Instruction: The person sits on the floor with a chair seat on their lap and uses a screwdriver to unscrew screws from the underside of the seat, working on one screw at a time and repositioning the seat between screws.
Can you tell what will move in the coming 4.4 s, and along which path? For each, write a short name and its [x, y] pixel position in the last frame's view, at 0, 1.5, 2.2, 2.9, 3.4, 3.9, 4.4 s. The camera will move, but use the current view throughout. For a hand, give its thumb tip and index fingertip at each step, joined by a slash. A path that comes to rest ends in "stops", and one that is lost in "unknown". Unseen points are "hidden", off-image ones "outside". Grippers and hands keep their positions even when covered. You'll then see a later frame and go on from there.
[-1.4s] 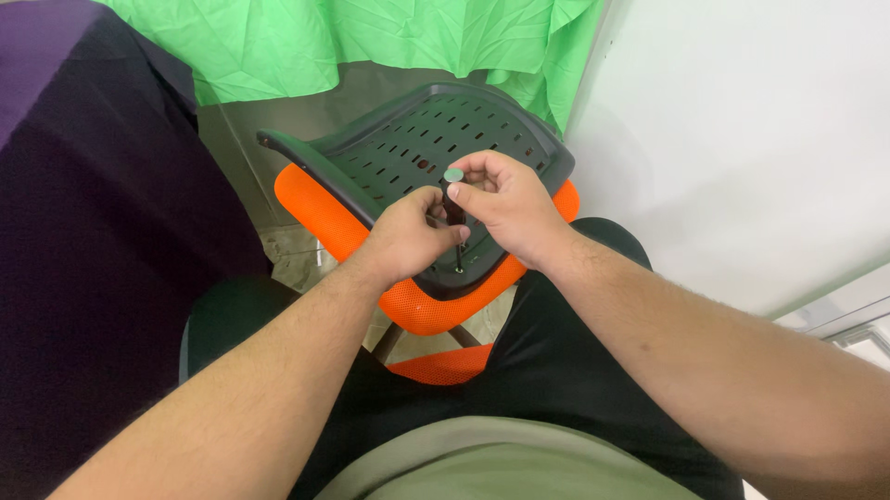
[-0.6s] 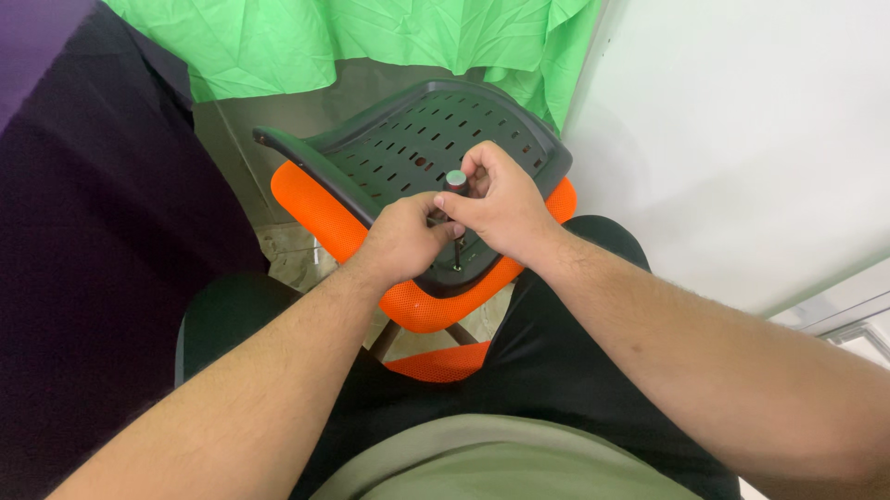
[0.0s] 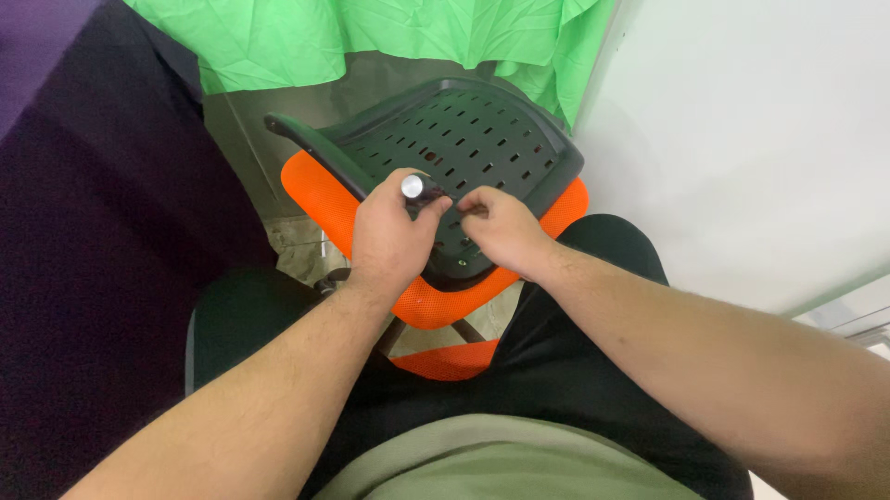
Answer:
red and black screwdriver: [426, 196] [391, 203] [394, 205] [393, 205] [396, 208] stops
left hand: [445, 203]/[426, 189] [412, 214]/[403, 206] [412, 215]/[401, 206] [416, 214]/[400, 207] stops
right hand: [469, 222]/[461, 210] [447, 249]/[445, 243] [450, 250]/[443, 252] [441, 249]/[452, 255] [446, 247]/[449, 252] [447, 246]/[455, 254] [445, 237]/[459, 241]

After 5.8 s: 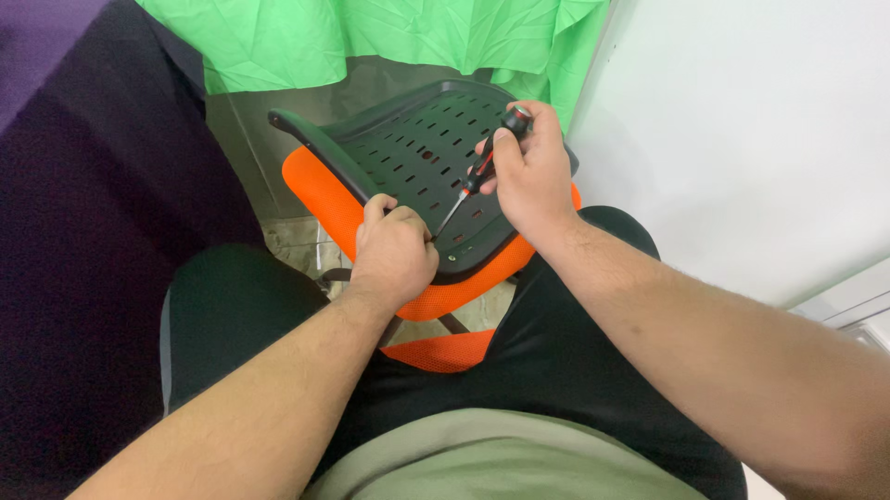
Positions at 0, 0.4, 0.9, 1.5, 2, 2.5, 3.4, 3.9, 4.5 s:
red and black screwdriver: [483, 167] [478, 166] [462, 166] [458, 173] [453, 172] [457, 177] [448, 174] stops
left hand: [422, 249]/[426, 243] [424, 250]/[427, 244] [424, 245]/[435, 240] [454, 205]/[447, 182] [444, 200]/[450, 188] stops
right hand: [502, 133]/[510, 111] [493, 135]/[503, 109] [470, 141]/[468, 91] [456, 140]/[455, 90] [477, 129]/[458, 104] [456, 129]/[450, 123] [454, 131]/[444, 128] [465, 128]/[445, 127] [457, 130]/[444, 127]

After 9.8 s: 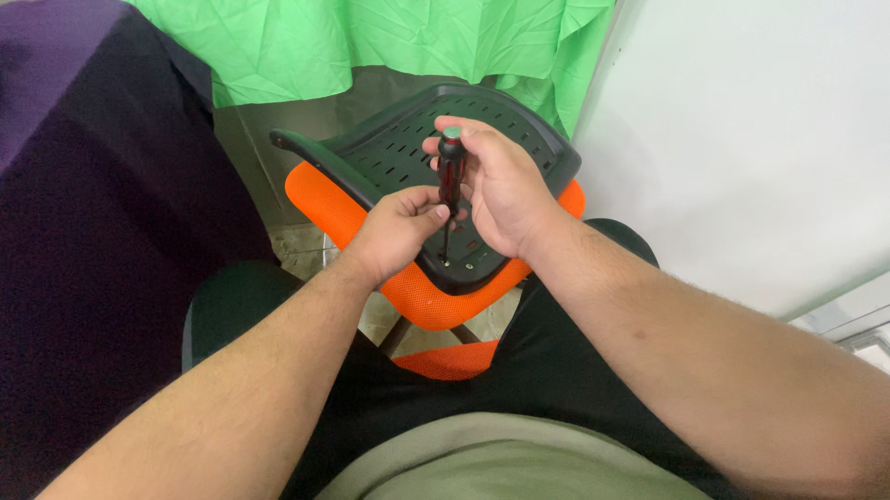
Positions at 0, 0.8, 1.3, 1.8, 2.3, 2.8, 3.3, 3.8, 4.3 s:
red and black screwdriver: [449, 185] [451, 186] [450, 189] [443, 187] [454, 185] [471, 183] [500, 183] [512, 183] [411, 194]
black and orange chair seat: [432, 186] [432, 186] [432, 186] [432, 186] [432, 186] [429, 182] [411, 184] [405, 187] [416, 186]
left hand: [446, 211]/[461, 202] [450, 213]/[461, 200] [448, 214]/[458, 204] [439, 211]/[451, 202] [447, 215]/[455, 204] [465, 224]/[468, 212] [485, 225]/[495, 211] [488, 224]/[496, 201] [364, 216]/[368, 181]
right hand: [468, 138]/[444, 129] [458, 136]/[444, 133] [442, 150]/[450, 136] [441, 167]/[441, 143] [439, 174]/[439, 160] [455, 193]/[461, 186] [481, 195]/[490, 189] [496, 193]/[499, 186] [400, 211]/[389, 167]

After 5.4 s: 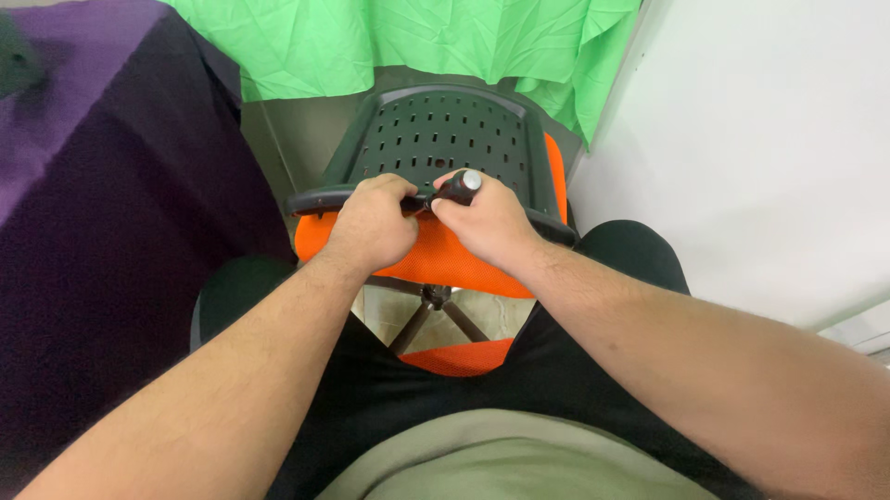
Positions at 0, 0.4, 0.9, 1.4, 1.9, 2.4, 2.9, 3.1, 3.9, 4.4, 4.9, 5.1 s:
red and black screwdriver: [452, 192] [483, 183] [509, 189] [534, 200] [535, 186] [489, 173] [488, 177] [484, 183] [480, 180] [471, 189] [456, 217] [455, 218]
black and orange chair seat: [435, 178] [432, 178] [434, 185] [423, 196] [428, 193] [425, 201] [426, 199] [427, 198] [422, 201] stops
left hand: [404, 220]/[411, 196] [439, 230]/[446, 202] [478, 235]/[490, 198] [494, 237]/[516, 189] [480, 228]/[461, 223] [414, 274]/[427, 267] [406, 279]/[409, 279] [399, 284]/[412, 281] [453, 269]/[452, 257] [405, 285]/[416, 285] [409, 291]/[437, 280] [409, 294]/[439, 283]
right hand: [438, 203]/[441, 188] [474, 191]/[477, 183] [500, 201]/[502, 189] [523, 207]/[523, 188] [522, 194]/[527, 172] [468, 179]/[483, 180] [476, 170]/[481, 173] [470, 179]/[475, 174] [462, 187]/[470, 181] [456, 200]/[461, 182] [442, 225]/[449, 210] [441, 225]/[450, 214]

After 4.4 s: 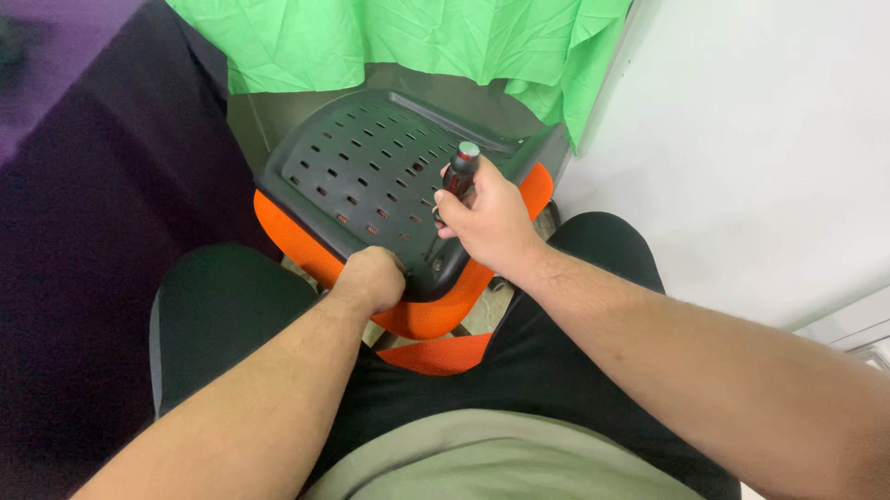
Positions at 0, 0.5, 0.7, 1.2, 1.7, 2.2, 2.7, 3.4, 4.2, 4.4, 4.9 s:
red and black screwdriver: [455, 186] [439, 213] [438, 214] [438, 214] [438, 215] [416, 218] [425, 217] [438, 219] stops
left hand: [386, 280]/[397, 280] [390, 287]/[418, 275] [390, 289]/[420, 279] [406, 296]/[428, 276] [407, 280]/[426, 278] [407, 288]/[429, 279] [416, 294]/[433, 283] [442, 263]/[436, 250] [452, 235]/[447, 226] [449, 227]/[454, 223] [444, 227]/[452, 220]
right hand: [439, 196]/[444, 179] [424, 221]/[432, 206] [424, 221]/[433, 210] [425, 224]/[437, 208] [426, 225]/[438, 209] [413, 234]/[411, 170] [423, 230]/[402, 183] [430, 193]/[415, 164] [444, 179]/[428, 174] [453, 176]/[433, 177] [452, 176]/[435, 174]

